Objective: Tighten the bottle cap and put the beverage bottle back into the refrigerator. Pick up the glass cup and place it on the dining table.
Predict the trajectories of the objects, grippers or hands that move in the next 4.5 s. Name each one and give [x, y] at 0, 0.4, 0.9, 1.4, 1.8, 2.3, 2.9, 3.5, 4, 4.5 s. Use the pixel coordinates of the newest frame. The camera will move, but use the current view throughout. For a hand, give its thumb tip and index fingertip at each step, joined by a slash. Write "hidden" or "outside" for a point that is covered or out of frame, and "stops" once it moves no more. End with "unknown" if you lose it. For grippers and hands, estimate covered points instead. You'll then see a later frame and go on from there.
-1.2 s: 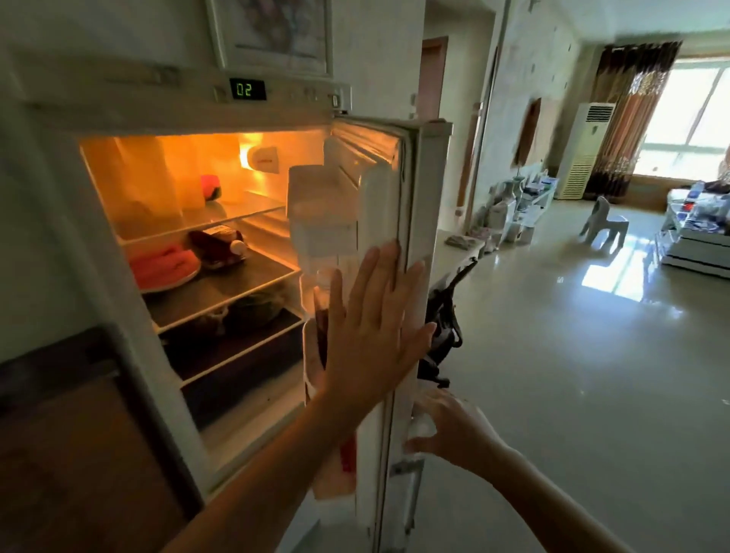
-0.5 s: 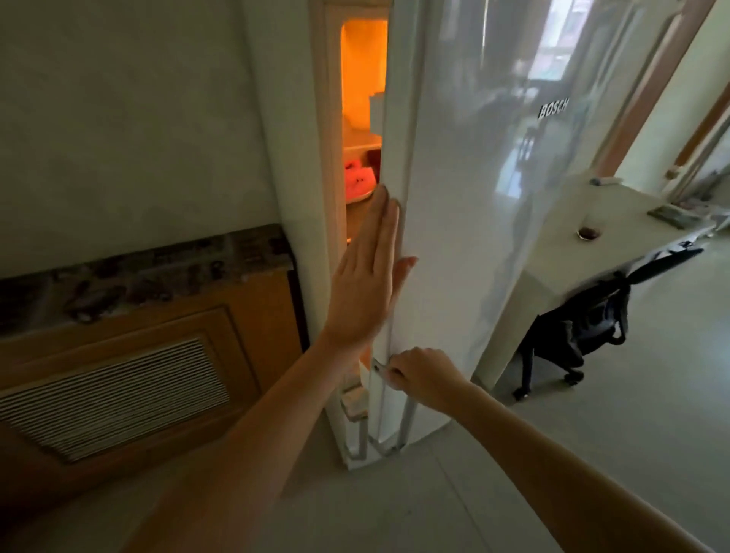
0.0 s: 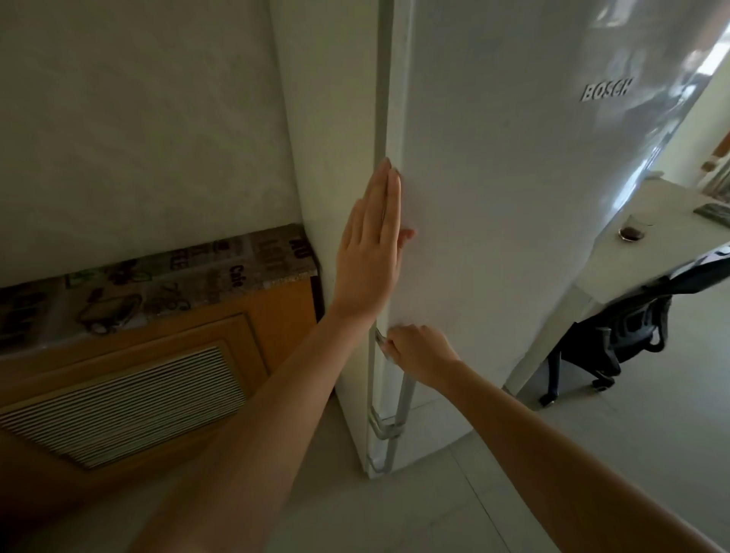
white upper refrigerator door: [502, 194] [497, 197] [548, 311] stops
left hand: [411, 223]/[385, 178] [406, 217]/[380, 171] [459, 251]/[450, 210] outside outside outside outside [697, 218]/[675, 216] [670, 220]/[649, 223] [660, 231]/[640, 235]
right hand: [383, 336]/[399, 348] [383, 334]/[397, 349] [522, 381]/[512, 360] outside outside outside outside outside [673, 208]/[653, 197] [647, 233]/[622, 220]

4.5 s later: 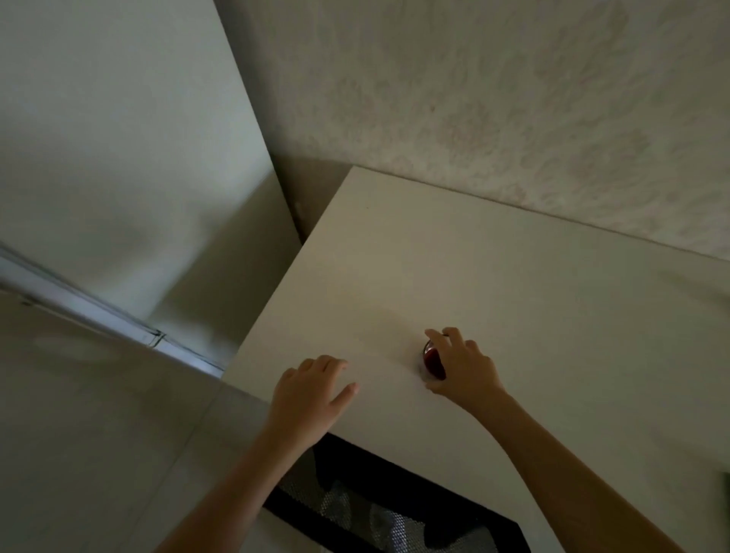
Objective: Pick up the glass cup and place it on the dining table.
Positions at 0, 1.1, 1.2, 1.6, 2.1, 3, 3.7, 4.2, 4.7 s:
glass cup with dark red drink: [438, 357] [217, 421] [148, 458] outside hidden hidden hidden hidden hidden
left hand: [355, 379]/[347, 360] [113, 512]/[110, 475] outside/[1, 552] outside unknown
right hand: [424, 380]/[429, 330] [213, 464]/[181, 392] [147, 504]/[101, 431] outside unknown

